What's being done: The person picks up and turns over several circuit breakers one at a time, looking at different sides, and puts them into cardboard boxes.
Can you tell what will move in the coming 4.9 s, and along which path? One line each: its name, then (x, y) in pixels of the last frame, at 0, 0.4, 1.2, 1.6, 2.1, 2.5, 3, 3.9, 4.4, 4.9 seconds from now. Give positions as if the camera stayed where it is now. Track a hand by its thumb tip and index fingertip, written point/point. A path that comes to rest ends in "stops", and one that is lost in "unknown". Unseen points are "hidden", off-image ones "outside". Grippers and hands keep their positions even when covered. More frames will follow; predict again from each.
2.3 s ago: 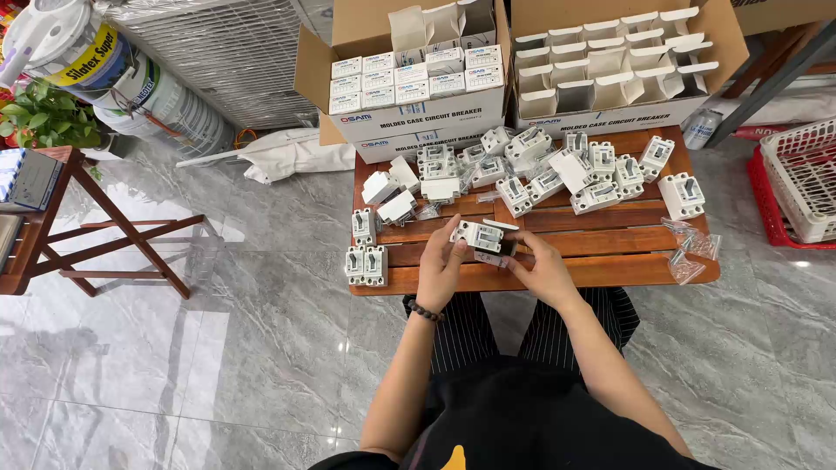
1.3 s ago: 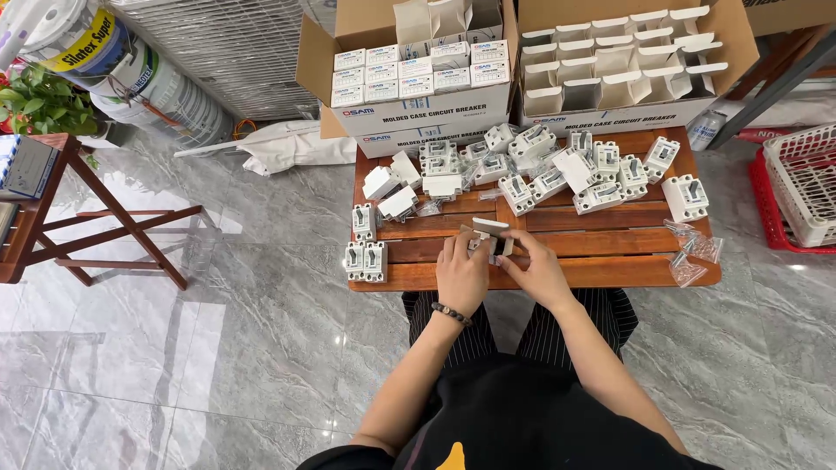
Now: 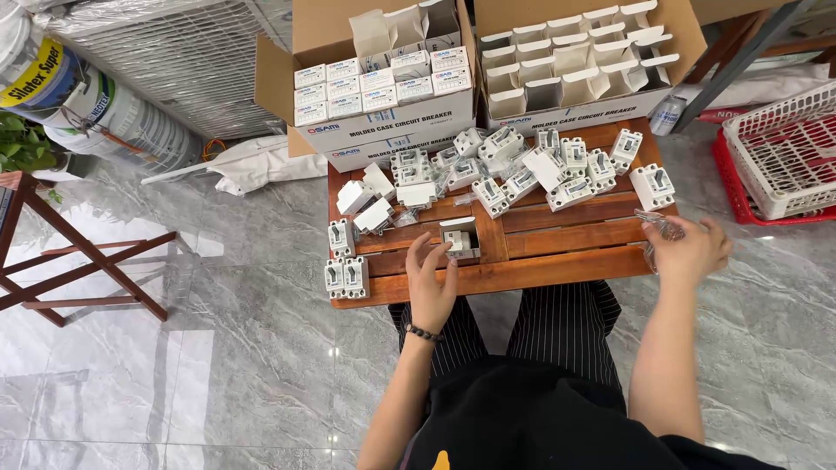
small clear bag of screws: (657, 223) (645, 213) (491, 277) (478, 269) (495, 284) (504, 279) (499, 270) (477, 281) stops
left hand: (451, 260)/(452, 246) (448, 261)/(451, 248) (479, 278)/(482, 271) (473, 275)/(469, 280) (459, 268)/(472, 254) (492, 284)/(488, 277) (486, 277)/(482, 270) (486, 279)/(472, 281) (472, 272)/(478, 265) (469, 265)/(475, 258)
right hand: (646, 223)/(669, 216) (643, 212)/(650, 214) (502, 275)/(497, 257) (496, 281)/(490, 252) (496, 284)/(488, 256) (509, 278)/(511, 234) (494, 279)/(506, 237) (496, 288)/(500, 247) (501, 279)/(508, 254) (498, 284)/(507, 259)

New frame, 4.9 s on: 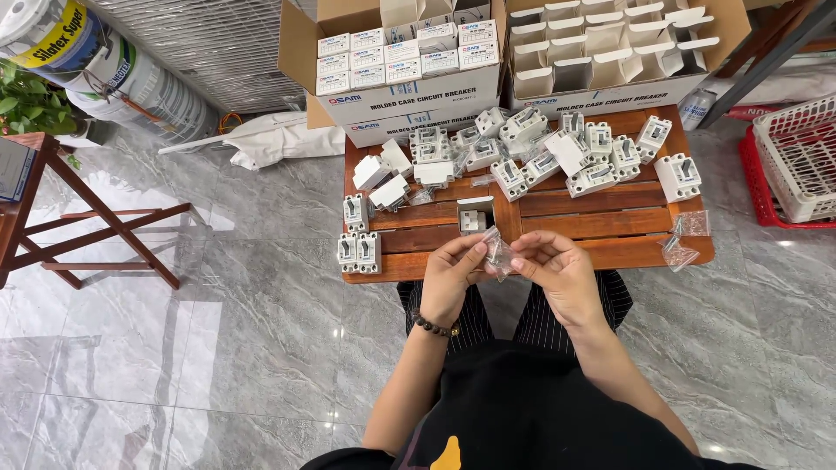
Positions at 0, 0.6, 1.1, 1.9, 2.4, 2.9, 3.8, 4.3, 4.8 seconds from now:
left hand: (484, 242)/(490, 237) (504, 265)/(510, 257) (491, 266)/(498, 259) (481, 220)/(482, 213) (484, 214)/(488, 210) (482, 221)/(491, 205) (459, 223)/(455, 207) (463, 223)/(472, 203) (466, 228)/(470, 216)
right hand: (512, 263)/(523, 238) (524, 247)/(512, 242) (503, 261)/(495, 248) (496, 217)/(498, 214) (497, 218)/(502, 215) (498, 218)/(501, 214) (487, 216)/(482, 211) (486, 219)/(489, 191) (491, 224)/(490, 208)

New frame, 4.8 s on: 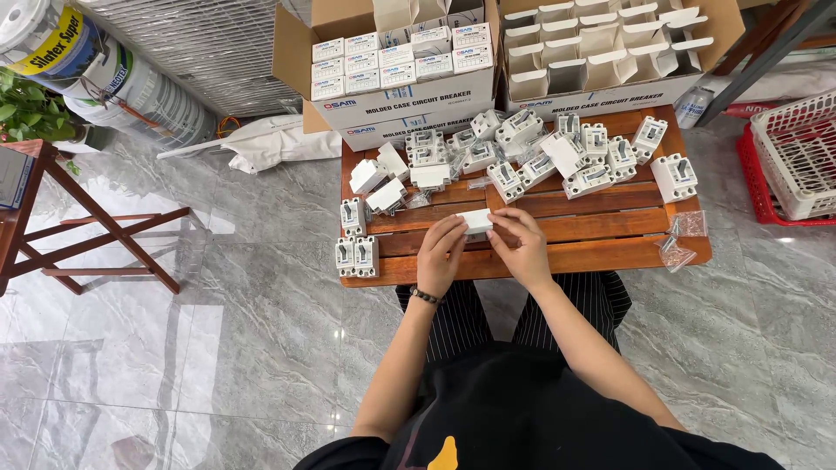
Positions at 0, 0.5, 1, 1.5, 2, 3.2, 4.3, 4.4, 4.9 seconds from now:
small white cardboard box: (475, 223) (474, 224) (474, 224) (473, 224) (474, 226) (387, 17) (394, 10) (399, 14) (392, 5)
left hand: (463, 234)/(468, 222) (460, 232)/(467, 224) (461, 231)/(466, 224) (462, 237)/(468, 231) (466, 236)/(467, 234) (380, 11)/outside (383, 12)/outside (388, 16)/(404, 7) (374, 7)/outside
right hand: (489, 230)/(487, 214) (488, 228)/(486, 218) (488, 228)/(486, 219) (487, 229)/(486, 222) (488, 229)/(488, 225) (499, 241)/(494, 241) stops

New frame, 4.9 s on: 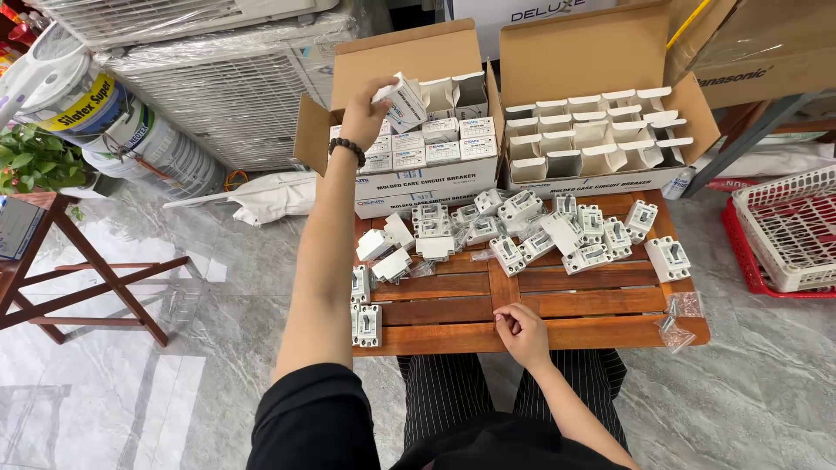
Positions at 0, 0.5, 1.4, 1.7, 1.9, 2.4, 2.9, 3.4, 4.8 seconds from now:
small white cardboard box: (402, 103) (404, 107) (406, 124) stops
small white cardboard box: (408, 86) (408, 86) (408, 86) (408, 86) (399, 88) (367, 64) (354, 74) (464, 260) (487, 276)
small white cardboard box: (438, 98) (438, 98) (438, 98) (438, 98) (438, 98) (410, 109) (445, 132) (445, 132) (454, 105)
left hand: (386, 101)/(397, 84) (390, 96)/(408, 82) (398, 111)/(397, 105) (400, 103)/(395, 110) (393, 83)/(387, 95) (365, 81)/(347, 65) (370, 110)/(332, 79) (471, 278)/(452, 253) (446, 139)/(445, 70)
right hand: (497, 315)/(493, 316) (498, 317)/(494, 315) (498, 318)/(494, 319) (496, 317)/(492, 318) (497, 316)/(493, 318) (495, 319)/(491, 319) (495, 317)/(490, 316) (500, 315)/(502, 288) (501, 313)/(502, 290)

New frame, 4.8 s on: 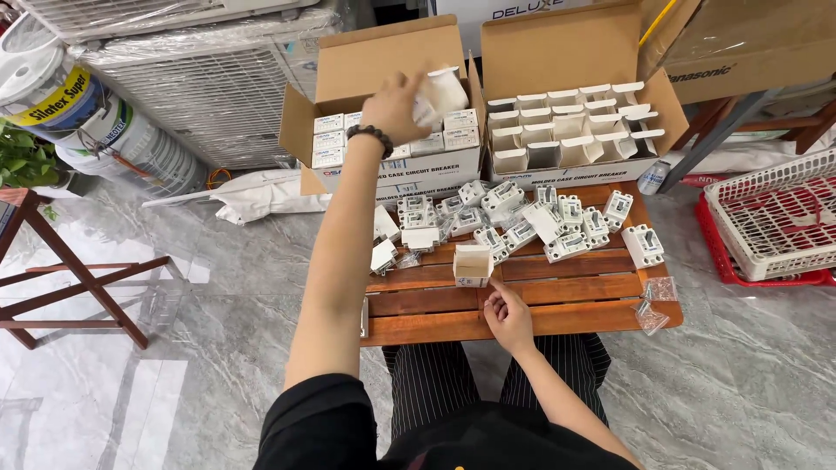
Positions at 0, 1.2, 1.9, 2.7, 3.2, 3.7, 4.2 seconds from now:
small white cardboard box: (473, 266) (471, 267) (470, 267) (468, 272) (461, 289) (464, 360) (464, 360)
small white cardboard box: (439, 97) (422, 90) (418, 96) stops
white circuit breaker: (383, 256) hidden (386, 251) (397, 275) (469, 308) (480, 312) (487, 322)
left hand: (431, 130)/(430, 62) (438, 91)/(418, 104) (392, 236)/(381, 219) (404, 277)/(370, 248) (460, 316)/(448, 283) (450, 318)/(451, 285) (451, 318)/(462, 290)
right hand: (486, 302)/(488, 280) (490, 300)/(485, 286) (488, 300)/(484, 287) (497, 300)/(492, 287) (485, 319)/(498, 279) (496, 321)/(505, 281) (491, 338)/(510, 297)

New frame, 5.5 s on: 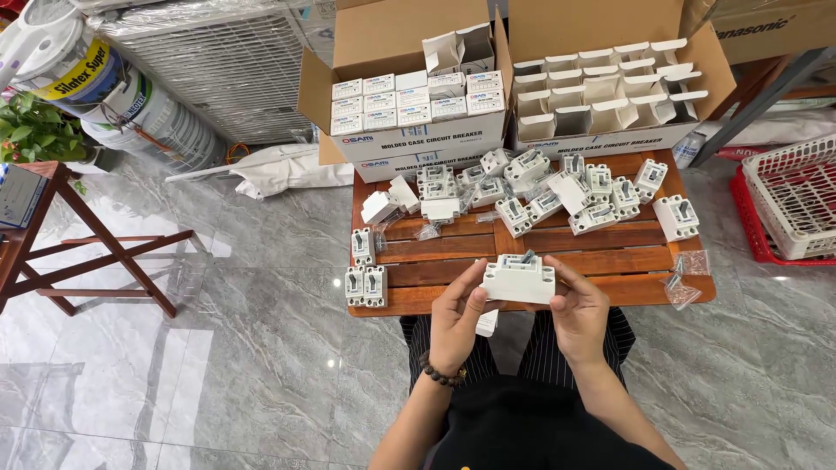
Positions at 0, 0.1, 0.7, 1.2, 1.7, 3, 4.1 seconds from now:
left hand: (480, 290)/(482, 261) (478, 286)/(486, 261) (501, 297)/(490, 265) (499, 295)/(485, 262) (498, 297)/(493, 271) (500, 292)/(494, 260) (486, 288)/(476, 256)
right hand: (552, 299)/(551, 258) (547, 305)/(551, 262) (571, 277)/(549, 264) (560, 272)/(535, 277) (537, 273)/(522, 265) (574, 274)/(517, 270) (540, 293)/(544, 259)

